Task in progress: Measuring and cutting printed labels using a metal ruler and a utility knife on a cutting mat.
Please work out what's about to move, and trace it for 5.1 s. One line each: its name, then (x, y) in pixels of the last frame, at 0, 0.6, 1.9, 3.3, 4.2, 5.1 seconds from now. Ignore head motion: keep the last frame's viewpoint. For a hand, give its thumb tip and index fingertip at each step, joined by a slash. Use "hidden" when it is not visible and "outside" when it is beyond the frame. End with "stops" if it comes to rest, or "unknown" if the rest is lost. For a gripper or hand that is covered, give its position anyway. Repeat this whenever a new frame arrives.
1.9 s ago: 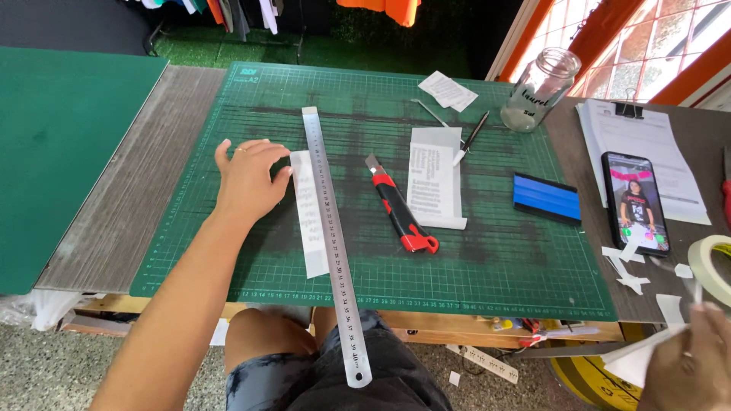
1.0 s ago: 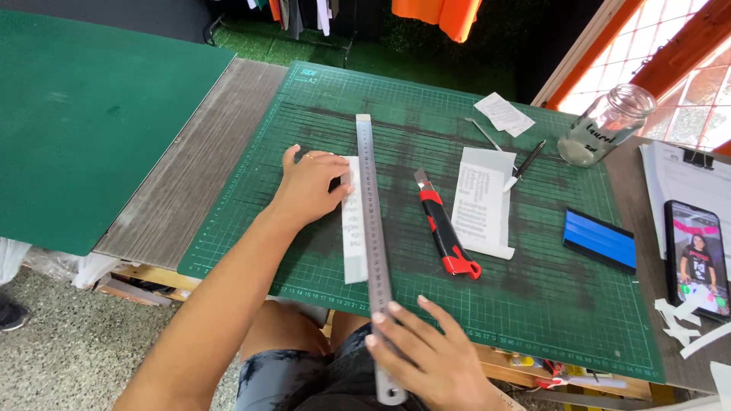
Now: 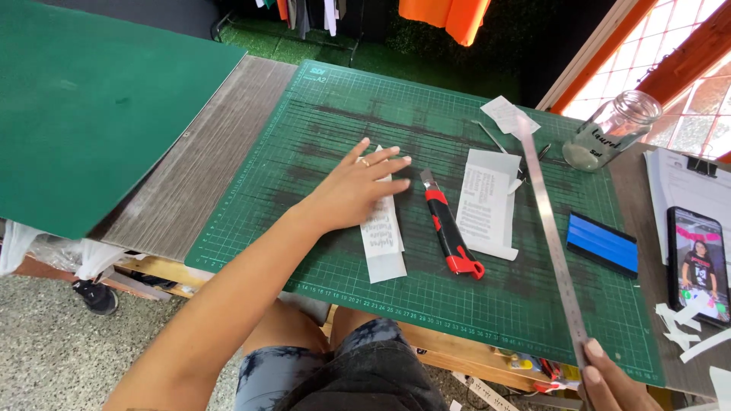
long metal ruler: (554, 245) (562, 251) (548, 246) (548, 246) (548, 246) (575, 249)
white printed label strip: (380, 219) (390, 239) (362, 276) (355, 277) (347, 265) (344, 241)
left hand: (374, 197)/(398, 185) (358, 224)/(356, 237) (321, 287)/(310, 291) (288, 295)/(296, 290) (266, 254)/(284, 247) (352, 314)/(348, 266)
right hand: outside/(590, 357) outside/(576, 348) (397, 295)/(403, 306) (392, 322)/(385, 300) (513, 313)/(529, 296) (589, 395)/(595, 372)

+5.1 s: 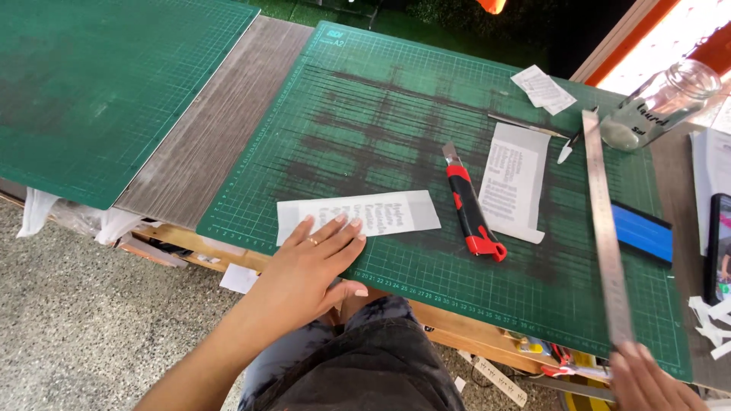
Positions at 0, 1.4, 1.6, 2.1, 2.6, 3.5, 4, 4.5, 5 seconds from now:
long metal ruler: (605, 234) (403, 221) (404, 221) (405, 221) (403, 222) (403, 223) (405, 230) stops
red and black utility knife: (468, 207) (458, 193) (491, 170) (432, 220) (418, 213) (439, 215) (446, 185) (394, 194) (392, 190)
white printed label strip: (359, 216) (364, 210) (364, 210) (311, 214) (314, 215) (310, 215) (337, 215) (339, 215) (343, 213)
small white tape offcut: hidden hidden hidden hidden hidden (406, 206) (406, 206) (394, 191) hidden
left hand: (364, 290)/(362, 242) (411, 241)/(397, 193) (411, 241)/(397, 193) (412, 249)/(399, 194) (421, 255)/(397, 195) (407, 250)/(394, 186) (268, 243)/(260, 217) (297, 232)/(293, 210) (324, 239)/(331, 226)
right hand: (606, 384)/(614, 362) (464, 214)/(480, 182) (488, 203)/(505, 165) (435, 241)/(442, 207) (431, 253)/(424, 212) (422, 242)/(445, 242) (428, 222)/(455, 209) (396, 226)/(413, 207) (400, 216)/(411, 203)

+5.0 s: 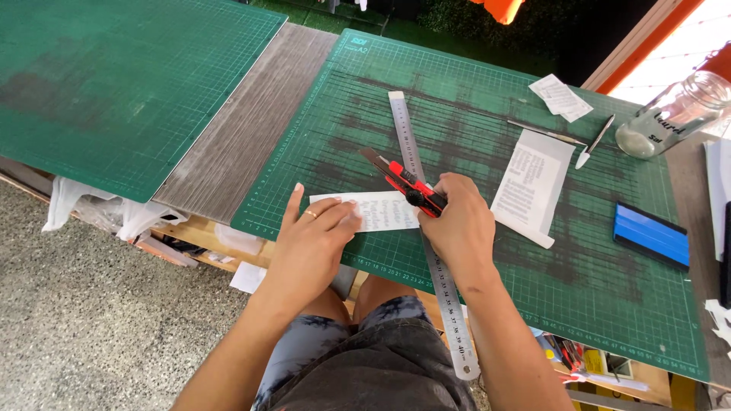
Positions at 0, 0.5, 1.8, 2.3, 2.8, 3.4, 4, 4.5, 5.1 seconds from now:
long metal ruler: (427, 231) (427, 231) (427, 231) (427, 231) (429, 229) (446, 236) (504, 228) (494, 233) (436, 245)
red and black utility knife: (416, 191) (422, 187) (497, 230) (505, 282) (512, 338) (524, 308) (569, 346) (568, 338) (492, 331)
white printed label strip: (368, 211) (366, 212) (361, 213) (374, 212) (369, 213) (375, 210) (349, 200) (393, 213) (410, 206)
small white tape offcut: hidden hidden (467, 255) (597, 278) (716, 299) stops
left hand: (351, 235)/(358, 223) (346, 254)/(331, 254) (455, 253)/(466, 230) (348, 222)/(351, 185) (338, 215)/(345, 185) (363, 240)/(353, 195) (358, 202)/(340, 191) (405, 280)/(406, 251) (416, 228)/(412, 183)
right hand: (423, 215)/(433, 203) (426, 212)/(436, 202) (480, 257)/(495, 245) unknown

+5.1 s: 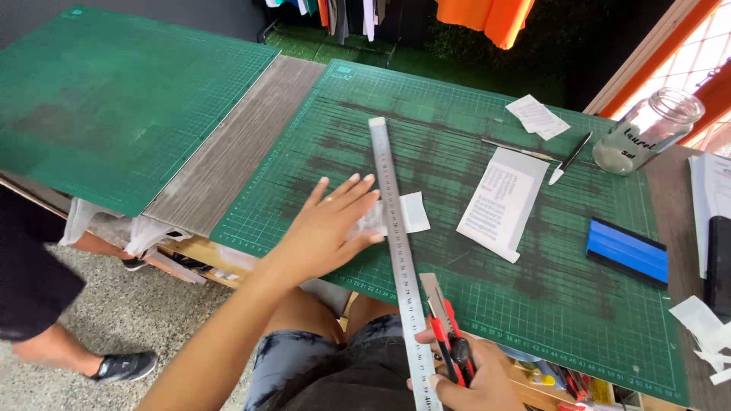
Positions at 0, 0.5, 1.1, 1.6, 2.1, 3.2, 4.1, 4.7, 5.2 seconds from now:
long metal ruler: (401, 257) (392, 260) (388, 256) (384, 253) (385, 247) (382, 262) stops
red and black utility knife: (450, 342) (440, 338) (413, 214) (376, 217) (368, 222) (583, 294) stops
white printed label strip: (373, 218) (373, 214) (367, 215) (366, 216) (313, 216) (335, 221) (337, 217) (339, 221) (337, 190)
small white tape offcut: hidden hidden hidden hidden (407, 211) (418, 228) (426, 220) (573, 298) (690, 361)
left hand: (377, 239)/(377, 196) (398, 257)/(384, 198) (397, 259)/(382, 199) (394, 259)/(383, 197) (398, 260)/(384, 198) (317, 248)/(306, 201) (322, 235)/(328, 213) (320, 235)/(335, 231) (316, 190)/(335, 186)
right hand: (438, 381)/(418, 341) (425, 381)/(409, 342) (426, 246)/(443, 211) (404, 252)/(409, 220) (404, 283)/(408, 240) (406, 284)/(407, 243) (428, 248)/(420, 233) outside (689, 391)/(701, 333)

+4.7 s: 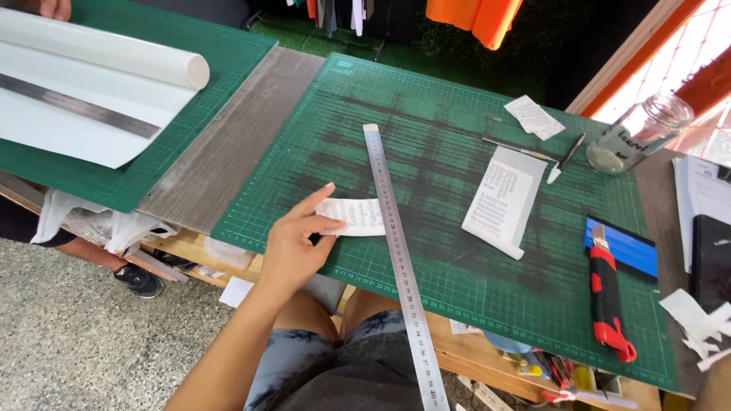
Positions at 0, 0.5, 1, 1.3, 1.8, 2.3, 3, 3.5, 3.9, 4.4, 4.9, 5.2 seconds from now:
red and black utility knife: (605, 297) (605, 297) (605, 297) (605, 297) (605, 297) (605, 297) (605, 297) (635, 265) (432, 228) (146, 124) (153, 140) (157, 141)
white printed label strip: (351, 217) (353, 185) (394, 194) (452, 181) (546, 92) (534, 111) stops
printed label sheet with translucent tape border: (504, 200) (504, 200) (504, 200) (504, 200) (504, 200) (504, 200) (504, 200) (504, 200) (504, 200) (504, 200) (485, 205) (487, 206)
small white tape offcut: (569, 291) (671, 347) stops
left hand: (329, 231)/(345, 227) (329, 186)/(350, 182) (355, 170)/(370, 187) (369, 178)/(376, 132) (396, 229)/(401, 227) (394, 223)/(397, 226) (393, 221)/(400, 226) (396, 215)/(420, 210) (431, 278)/(425, 217) (152, 167)/(127, 145) (152, 169)/(133, 160) (166, 169)/(137, 151)
right hand: (718, 325)/(720, 310) (671, 375)/(682, 322) (461, 270)/(478, 216) (482, 209)/(487, 185) (563, 105)/(565, 94) (516, 135)/(515, 116) (536, 274)/(546, 247) (596, 290)/(633, 268) (473, 286)/(443, 247) (541, 289)/(541, 262) (496, 271)/(497, 249) (502, 272)/(492, 263)

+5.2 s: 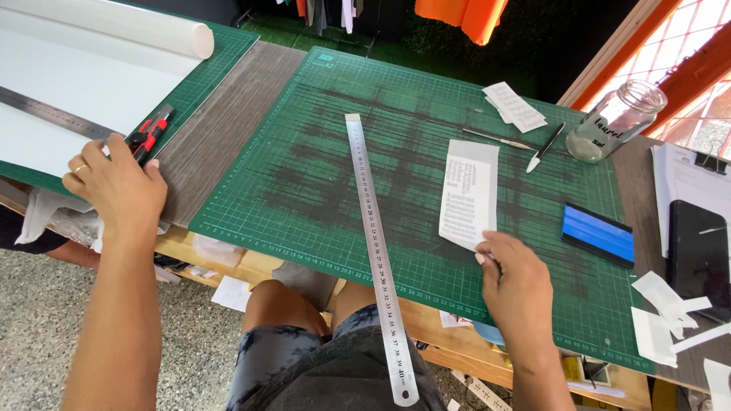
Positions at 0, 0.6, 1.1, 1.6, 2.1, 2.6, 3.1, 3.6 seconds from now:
printed label sheet with translucent tape border: (469, 195) (446, 234) (456, 238) (453, 231) (446, 227) stops
left hand: (152, 166)/(121, 148) (408, 214)/(435, 219) (444, 224)/(478, 233) (445, 227)/(474, 237) (445, 222)/(461, 239) (437, 229)/(454, 218) (425, 225)/(428, 219) (452, 249)/(434, 212)
right hand: (487, 261)/(477, 253) (460, 315)/(463, 298) (473, 305)/(481, 314) (471, 304)/(476, 296) (472, 294)/(478, 273) (448, 304)/(456, 286) (449, 302)/(453, 287) (442, 310)/(448, 294)

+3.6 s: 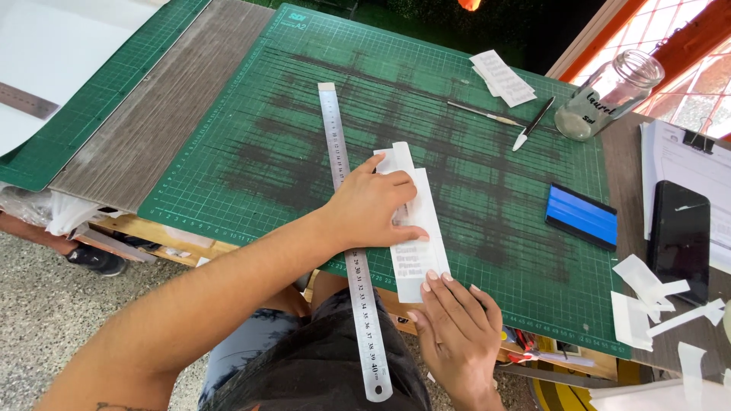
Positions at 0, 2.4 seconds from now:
printed label sheet with translucent tape border: (413, 224) (409, 187)
left hand: (426, 240)/(408, 199) (417, 201)/(403, 171)

